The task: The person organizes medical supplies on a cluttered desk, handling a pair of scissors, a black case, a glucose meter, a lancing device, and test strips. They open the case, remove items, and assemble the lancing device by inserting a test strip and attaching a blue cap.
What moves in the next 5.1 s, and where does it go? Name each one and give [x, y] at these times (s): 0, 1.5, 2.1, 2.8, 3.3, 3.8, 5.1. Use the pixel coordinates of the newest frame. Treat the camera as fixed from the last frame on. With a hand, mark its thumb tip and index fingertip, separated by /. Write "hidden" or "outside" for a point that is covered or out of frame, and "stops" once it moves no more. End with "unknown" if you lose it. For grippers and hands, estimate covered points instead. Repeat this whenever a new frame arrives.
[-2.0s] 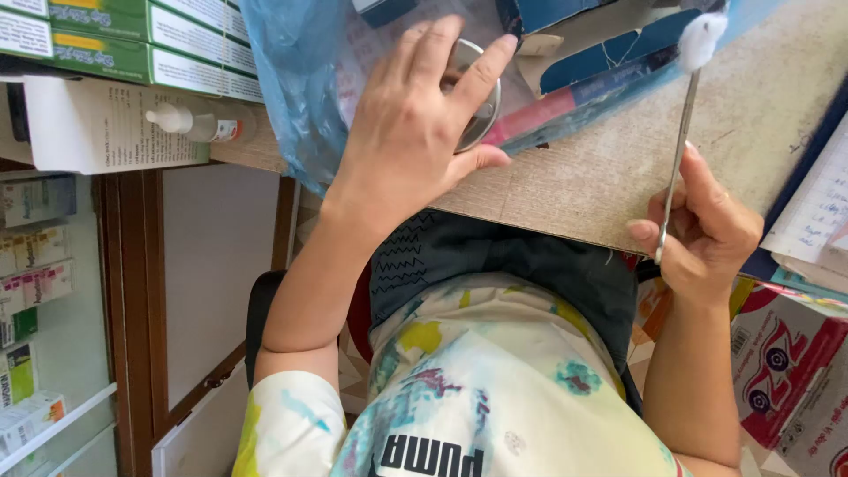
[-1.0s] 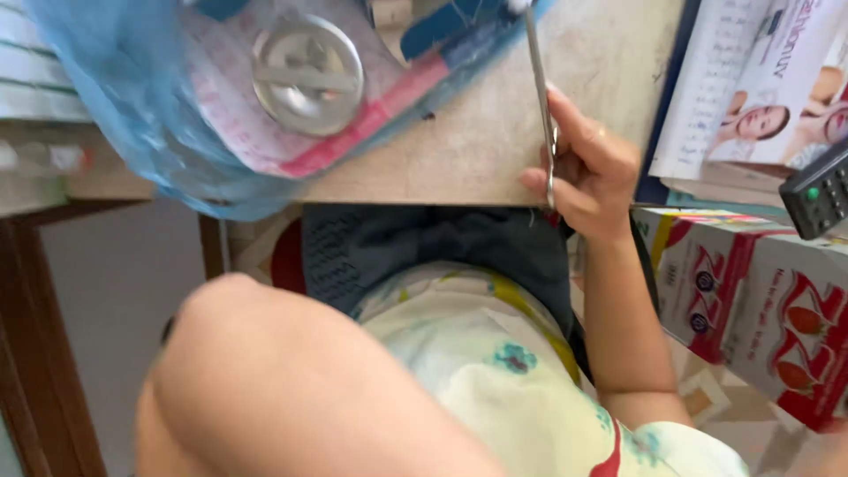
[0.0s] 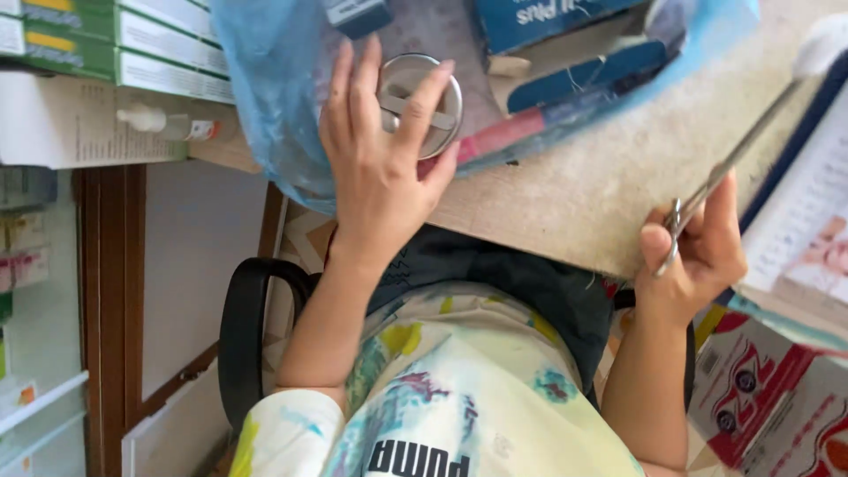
metal forceps with cotton ball: [735, 156] [835, 113] [793, 119] [812, 122] [804, 71] [815, 65] [843, 64]
left hand: [451, 141]/[446, 84] outside outside outside outside outside outside
right hand: [651, 230]/[724, 177] [722, 178]/[807, 135] [697, 180]/[797, 130] [724, 187]/[829, 124] [715, 155]/[810, 82] [722, 152]/[824, 76] [739, 155]/[840, 84]

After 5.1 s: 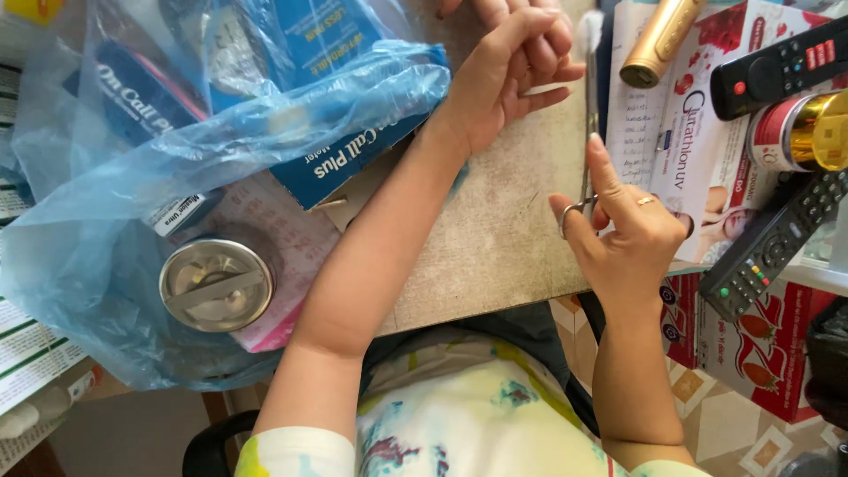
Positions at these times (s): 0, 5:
metal forceps with cotton ball: [591, 122] [562, 129]
right hand: [559, 202]/[595, 141] [537, 193]/[564, 131]

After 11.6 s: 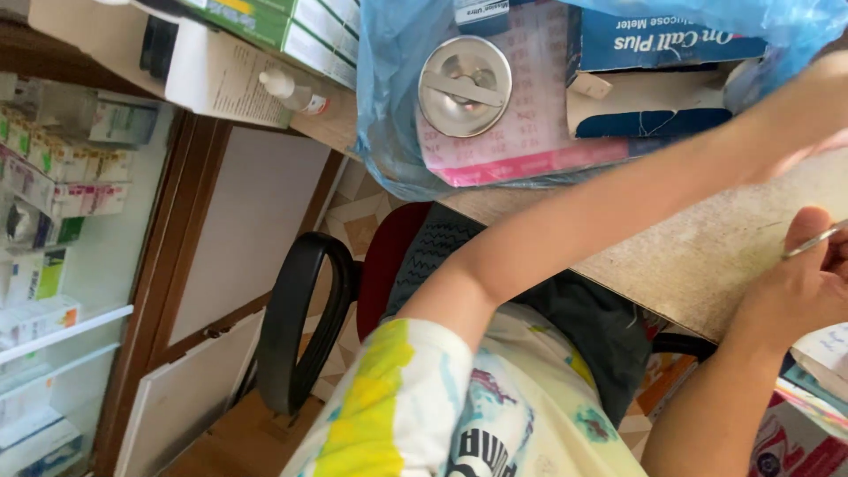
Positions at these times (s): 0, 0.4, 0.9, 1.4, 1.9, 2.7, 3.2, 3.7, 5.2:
metal forceps with cotton ball: [819, 238] [819, 240] [828, 227] [847, 218] [821, 243] [821, 252] [843, 269] outside [636, 146]
round steel canister with lid: [465, 87] [465, 87] [465, 87] [465, 87] [465, 87] [465, 87] [465, 87] [465, 87] [481, 161]
blue plastic bag of supplies: [556, 66] [556, 66] [556, 66] [545, 100] [545, 94] [586, 127] [563, 106] [588, 96] [578, 78]
right hand: [812, 224]/[803, 239] [791, 242]/[796, 247] [768, 239]/outside [767, 244]/outside [773, 249]/[846, 220] [804, 263]/[793, 277] outside/[817, 267] [789, 156]/outside [605, 211]/[644, 159]

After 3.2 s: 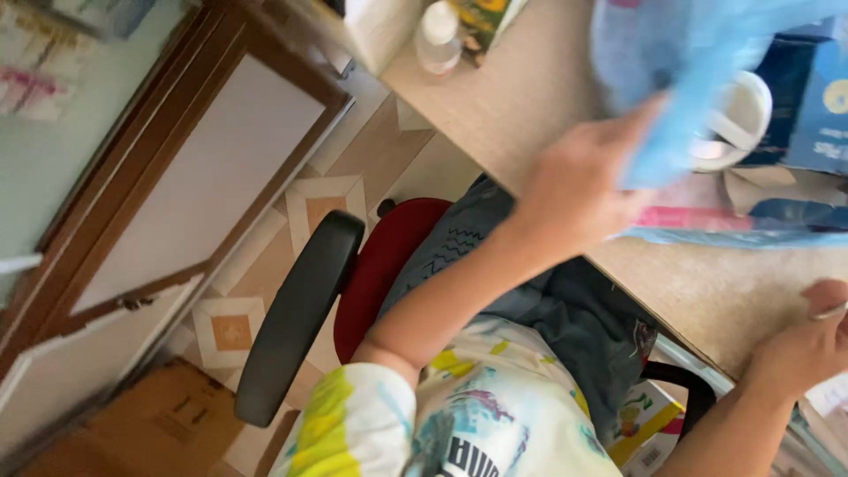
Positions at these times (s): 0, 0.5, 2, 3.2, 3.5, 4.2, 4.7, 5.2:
metal forceps with cotton ball: [832, 311] outside [785, 155] [611, 116] [592, 108] [599, 108] [588, 105] [601, 100]
round steel canister with lid: [729, 122] [729, 122] [615, 130] [614, 117] stops
blue plastic bag of supplies: [709, 93] [740, 88] [732, 60] stops
left hand: [653, 182]/[664, 92] [558, 159]/[546, 68] [606, 198]/[556, 53] [585, 195]/[567, 133] [609, 192]/[653, 133] [581, 176]/[641, 130] [582, 176]/[638, 130] [596, 181]/[646, 123]
right hand: [841, 304]/[810, 306] outside [700, 214]/[785, 167] [629, 203]/[666, 98] [619, 207]/[687, 50] [640, 199]/[664, 78] [633, 197]/[652, 74] [629, 198]/[663, 71]

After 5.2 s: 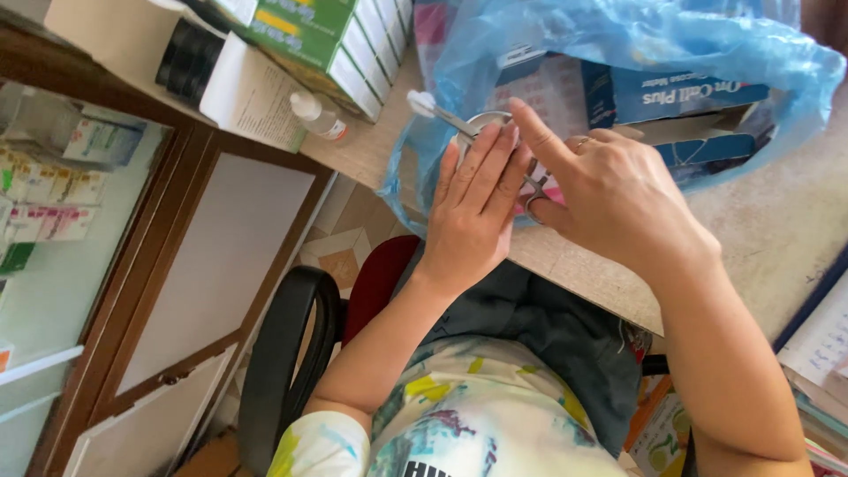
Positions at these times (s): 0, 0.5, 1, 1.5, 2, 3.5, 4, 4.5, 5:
metal forceps with cotton ball: [477, 135] [480, 142] [486, 132] [499, 139] stops
blue On Call Plus glucose meter box: [678, 95] [678, 95] [681, 91] [690, 103] [674, 98] [710, 115] stops
black zippered case: hidden hidden hidden hidden hidden [673, 207] [681, 236] [698, 285] [672, 290]
left hand: [511, 199]/[524, 145] [507, 193]/[526, 144] [516, 169]/[519, 122] [546, 288]/[557, 277] [609, 256]/[622, 206] [610, 257]/[612, 209] [596, 259]/[604, 215] [661, 372]/[660, 312] [602, 363]/[597, 353]
right hand: [537, 209]/[520, 102] [551, 212]/[542, 121] [707, 139]/[710, 120] [696, 158]/[698, 128] [670, 162]/[675, 150] [660, 314]/[694, 303] [689, 339]/[703, 347] [715, 387]/[736, 398] [799, 308]/[827, 314]

